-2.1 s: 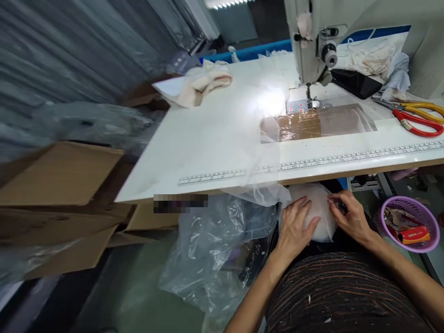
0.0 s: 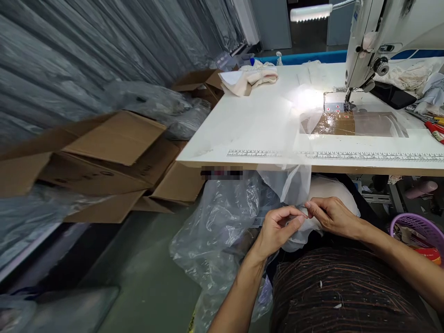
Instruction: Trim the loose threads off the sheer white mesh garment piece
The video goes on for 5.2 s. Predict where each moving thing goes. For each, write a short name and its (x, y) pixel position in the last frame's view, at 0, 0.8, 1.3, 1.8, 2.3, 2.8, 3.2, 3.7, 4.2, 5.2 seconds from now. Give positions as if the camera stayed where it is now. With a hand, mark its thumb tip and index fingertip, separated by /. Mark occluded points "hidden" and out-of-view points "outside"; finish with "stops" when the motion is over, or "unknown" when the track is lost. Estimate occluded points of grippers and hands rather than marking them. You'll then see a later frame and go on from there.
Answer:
blue thread snips: (310, 211) (319, 204) (331, 210) (333, 209) (336, 215) (335, 216) (338, 217) (324, 219) (321, 221) (337, 212)
sheer white mesh piece: (298, 231) (302, 234) (306, 239) (315, 230) (315, 230) (315, 234) (307, 251) (311, 246) stops
left hand: (307, 217)/(307, 220) (302, 209)/(297, 216) (293, 208)/(305, 216) (317, 223)/(311, 213) (308, 211)/(311, 215) (322, 221)/(320, 220) (321, 227)/(312, 232) (325, 226)/(314, 231) (327, 226)/(316, 231) (329, 224)/(318, 228)
right hand: (303, 203)/(306, 220) (315, 211)/(309, 215) (312, 213)/(311, 218) (313, 209)/(319, 222) (315, 220)/(316, 227) (313, 221)/(319, 229) (316, 228)/(322, 232) (325, 212)/(331, 237) (323, 217)/(323, 235) (325, 217)/(319, 209)

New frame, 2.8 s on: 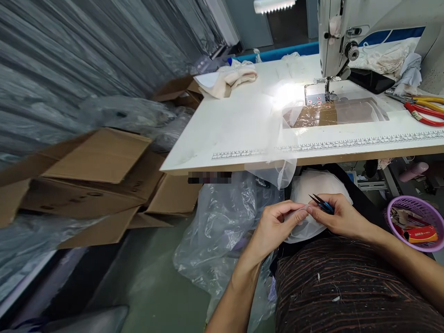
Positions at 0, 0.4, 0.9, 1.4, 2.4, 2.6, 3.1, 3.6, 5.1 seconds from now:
blue thread snips: (323, 204) (326, 206) (313, 210) (311, 211) (327, 201) (334, 205) (343, 217) (355, 188) (345, 173)
sheer white mesh piece: (304, 225) (300, 240) (307, 233) (310, 234) (309, 236) (310, 233) (325, 225) (328, 188) (320, 180)
left hand: (311, 212)/(310, 211) (308, 217)/(302, 224) (313, 216)/(305, 222) (315, 216)/(306, 222) (318, 213)/(310, 219) (313, 220)/(306, 211) (332, 230)/(322, 217) (309, 186)/(307, 176) (289, 178)/(286, 180)
right hand: (299, 212)/(310, 220) (303, 219)/(313, 222) (312, 202)/(322, 226) (312, 208)/(315, 225) (313, 208)/(309, 201) (317, 214)/(313, 212) (329, 227)/(327, 227) (342, 188)/(344, 188) (342, 177)/(334, 175)

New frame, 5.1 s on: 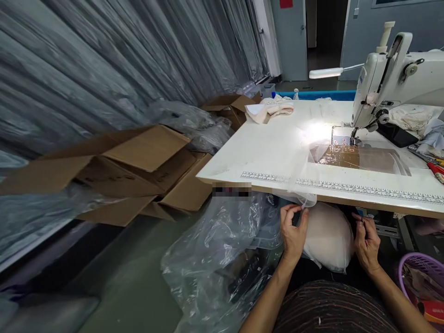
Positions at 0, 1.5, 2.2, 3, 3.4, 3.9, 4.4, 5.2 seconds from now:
blue thread snips: (361, 216) (336, 242) (339, 261) (317, 242) (313, 247) (342, 258) (367, 236) (321, 213)
sheer white mesh piece: (297, 195) (312, 255) (316, 253) (312, 266) (311, 268) (322, 271) (335, 235) (339, 227)
sheer white mesh piece: hidden (297, 198) (300, 201) (308, 218) (312, 215) (312, 215) (312, 215) (304, 206)
left hand: (304, 210)/(301, 210) (316, 225)/(320, 219) (317, 230)/(314, 232) (313, 251)/(313, 253) (312, 250)/(310, 254) (330, 258)/(326, 264) (322, 229)/(319, 216) (292, 217)/(290, 216)
right hand: (358, 221)/(349, 216) (313, 246)/(310, 238) (331, 259)/(320, 248) (312, 235)/(311, 252) (310, 242)/(312, 258) (325, 260)/(328, 265) (355, 230)/(355, 233) (317, 210)/(315, 204)

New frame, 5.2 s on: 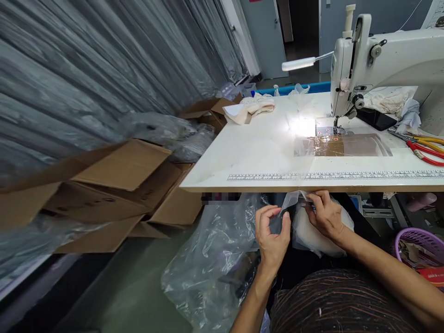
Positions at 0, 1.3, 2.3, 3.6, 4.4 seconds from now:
blue thread snips: (312, 203) (309, 234) (327, 228) (324, 237) (325, 232)
sheer white mesh piece: (293, 199) (298, 266) (314, 245) stops
sheer white mesh piece: hidden (294, 198) (285, 195) stops
left hand: (284, 212)/(282, 211) (303, 241)/(306, 245) (302, 239)/(303, 226) (318, 242)/(313, 247) (321, 243)/(316, 247)
right hand: (308, 201)/(305, 196) (303, 230)/(307, 246) (310, 230)/(315, 242) (322, 231)/(324, 252) (325, 230)/(326, 241)

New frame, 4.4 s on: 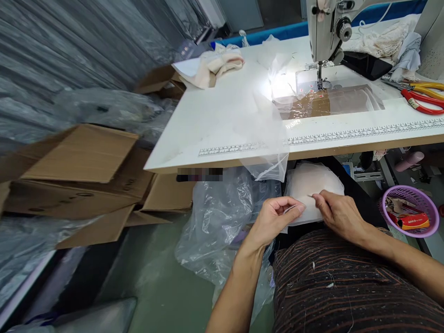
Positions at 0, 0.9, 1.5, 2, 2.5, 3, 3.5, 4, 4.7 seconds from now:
blue thread snips: (314, 197) (353, 195) (330, 177) (327, 178) (308, 198) (316, 232) (288, 205) (284, 209) (344, 195)
sheer white mesh piece: (304, 209) (314, 194) (313, 196) (319, 179) stops
sheer white mesh piece: (266, 165) (266, 165) (266, 165) (266, 165) (286, 186) (278, 237) (277, 230) (270, 233) (319, 199)
sheer white mesh piece: hidden hidden hidden hidden hidden (272, 175) (270, 176) (283, 173) (283, 173)
left hand: (308, 208)/(304, 212) (314, 172)/(305, 166) (321, 188)/(320, 176) (274, 193)/(280, 195) (269, 173)/(282, 172) (285, 213)/(285, 217) (283, 211)/(288, 213) (282, 212)/(284, 220) (312, 206)/(312, 197)
right hand: (312, 195)/(315, 206) (340, 195)/(344, 198) (323, 175)/(318, 175) (314, 174)/(311, 169) (287, 200)/(300, 207) (298, 237)/(300, 244) (280, 199)/(295, 216) (278, 206)/(293, 219) (328, 196)/(333, 204)

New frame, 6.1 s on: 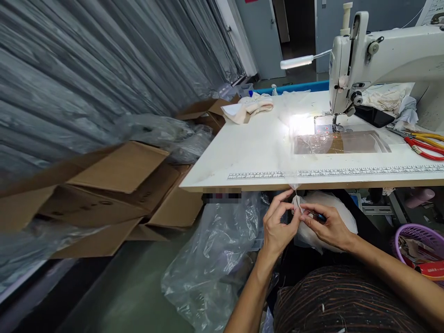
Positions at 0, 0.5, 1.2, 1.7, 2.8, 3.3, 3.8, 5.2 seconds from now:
blue thread snips: (316, 216) (324, 241) (303, 229) (303, 230) (325, 228) (324, 228) (329, 235) (332, 230)
sheer white mesh piece: (298, 205) (298, 255) (294, 266) (292, 263) (311, 248) (313, 241) (309, 241) (309, 243)
sheer white mesh piece: hidden (295, 192) (295, 197) (279, 191) stops
left hand: (298, 209)/(296, 213) (297, 235)/(298, 223) (301, 234)/(303, 238) (298, 234)/(298, 241) (310, 235)/(315, 230) (317, 235)/(313, 237) (316, 238)/(311, 242) (326, 242)/(319, 247)
right hand: (301, 217)/(297, 211) (310, 248)/(315, 254) (297, 225)/(301, 238) (296, 225)/(301, 240) (309, 234)/(312, 241) (308, 230)/(316, 241) (314, 233)/(322, 249) (314, 236)/(312, 230)

